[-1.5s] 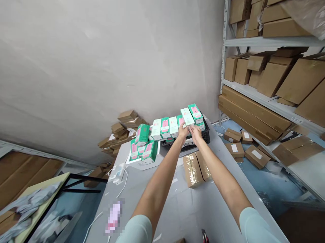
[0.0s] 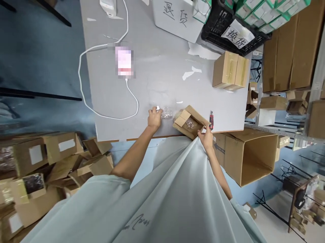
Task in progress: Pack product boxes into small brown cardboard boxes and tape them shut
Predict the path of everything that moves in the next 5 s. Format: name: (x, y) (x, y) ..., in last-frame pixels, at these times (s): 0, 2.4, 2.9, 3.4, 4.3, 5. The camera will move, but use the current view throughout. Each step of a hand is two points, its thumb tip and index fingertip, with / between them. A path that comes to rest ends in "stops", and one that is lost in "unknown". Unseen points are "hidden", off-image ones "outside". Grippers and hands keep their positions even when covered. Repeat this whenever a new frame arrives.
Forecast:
open small cardboard box: (191, 123) (131, 143) (119, 143) (85, 145) (85, 145) hidden
crumpled clear plastic wrap: (164, 112) (102, 186) (74, 179) (28, 182) hidden hidden
left hand: (163, 116)/(164, 111) (104, 200)/(107, 195) (85, 188)/(89, 183) (58, 191)/(65, 188) (91, 189)/(89, 182) (208, 115)/(209, 107)
right hand: (198, 130)/(203, 123) (109, 173)/(113, 162) (60, 171)/(72, 160) (24, 173)/(40, 160) (94, 190)/(97, 167) (222, 109)/(225, 97)

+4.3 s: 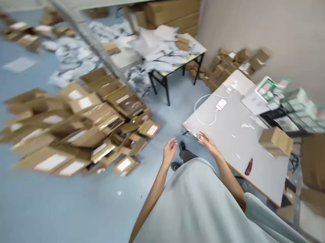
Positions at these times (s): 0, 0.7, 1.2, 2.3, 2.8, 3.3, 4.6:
taped cardboard box with white label: (282, 145) (282, 145) (281, 144) (250, 148) (238, 147) (240, 145) (243, 142)
left hand: (177, 142)/(176, 139) (263, 149)/(264, 145) (274, 157)/(274, 155) (235, 137)/(235, 131) (227, 144)/(226, 138) (230, 144)/(229, 142) (231, 141)/(230, 139)
right hand: (200, 137)/(198, 132) (275, 152)/(276, 148) (271, 145)/(274, 146) (248, 159)/(253, 156) (242, 159)/(249, 151) (244, 153)/(243, 150) (251, 152)/(247, 150)

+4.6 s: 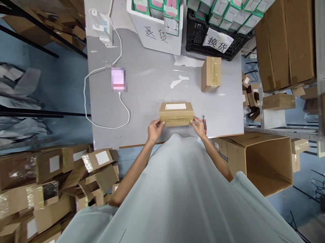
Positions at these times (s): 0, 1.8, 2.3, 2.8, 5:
taped cardboard box with white label: (176, 114) (174, 116) (174, 116) (173, 115) (172, 120)
right hand: (190, 120)/(189, 117) (184, 120)/(185, 122) (187, 126)/(187, 120) (189, 117)/(187, 117) unknown

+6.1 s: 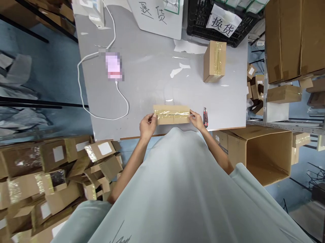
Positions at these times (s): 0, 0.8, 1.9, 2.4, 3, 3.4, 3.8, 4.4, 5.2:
taped cardboard box with white label: (172, 114) (173, 115) (179, 113) (169, 115) (179, 115) (168, 111) (175, 108) (177, 110) (167, 110)
left hand: (155, 116)/(156, 115) (161, 113)/(160, 112) (165, 114)/(163, 111) (148, 114)/(151, 115) (165, 112)/(165, 114) (158, 114)/(155, 112) (159, 110)/(161, 114) (165, 111)/(163, 111) (188, 110)/(180, 97)

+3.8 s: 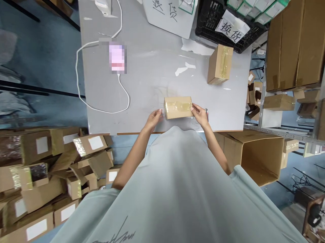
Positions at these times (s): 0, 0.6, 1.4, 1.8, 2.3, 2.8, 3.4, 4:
taped cardboard box with white label: (178, 107) (179, 109) (171, 108) (172, 109) (172, 110) (174, 109) stops
taped small cardboard box: (220, 65) (220, 65) (222, 64) (232, 69) (235, 63) stops
red and black utility knife: (207, 113) (207, 113) (207, 113) (207, 113) (207, 113) (203, 113) (175, 110) (169, 110)
left hand: (162, 108)/(163, 111) (167, 109)/(165, 109) (190, 110)/(183, 96) (180, 118)/(176, 100) (180, 121)/(175, 101) (167, 122)/(154, 96) (169, 122)/(161, 99) (169, 123)/(162, 100)
right hand: (189, 107)/(189, 103) (195, 107)/(195, 105) (208, 76)/(219, 69) (232, 71)/(232, 64) (205, 103)/(213, 97) (203, 118)/(205, 114) (176, 111)/(180, 111) (169, 112)/(173, 111)

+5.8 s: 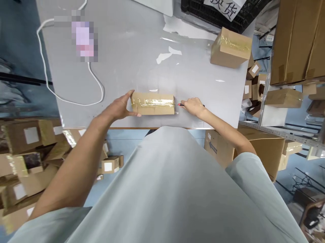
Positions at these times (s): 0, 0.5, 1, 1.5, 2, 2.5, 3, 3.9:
taped cardboard box with white label: (153, 103) (152, 103) (162, 105) (154, 106) (154, 106) (156, 106) stops
red and black utility knife: (189, 105) (193, 118) (184, 117) (148, 113) (141, 117) (134, 114) (135, 117) (136, 115)
left hand: (147, 114)/(132, 91) (167, 115)/(171, 97) (153, 120)/(149, 95) (132, 100)/(134, 99) (137, 102)/(136, 100) (136, 101)/(138, 100) (138, 100)/(138, 99) (138, 102)/(139, 102)
right hand: (181, 106)/(184, 105) (191, 109)/(190, 117) (181, 109)/(180, 115) (147, 116)/(149, 110) (141, 119)/(145, 109) (136, 119)/(142, 109) (136, 122)/(143, 110) (139, 121)/(144, 112)

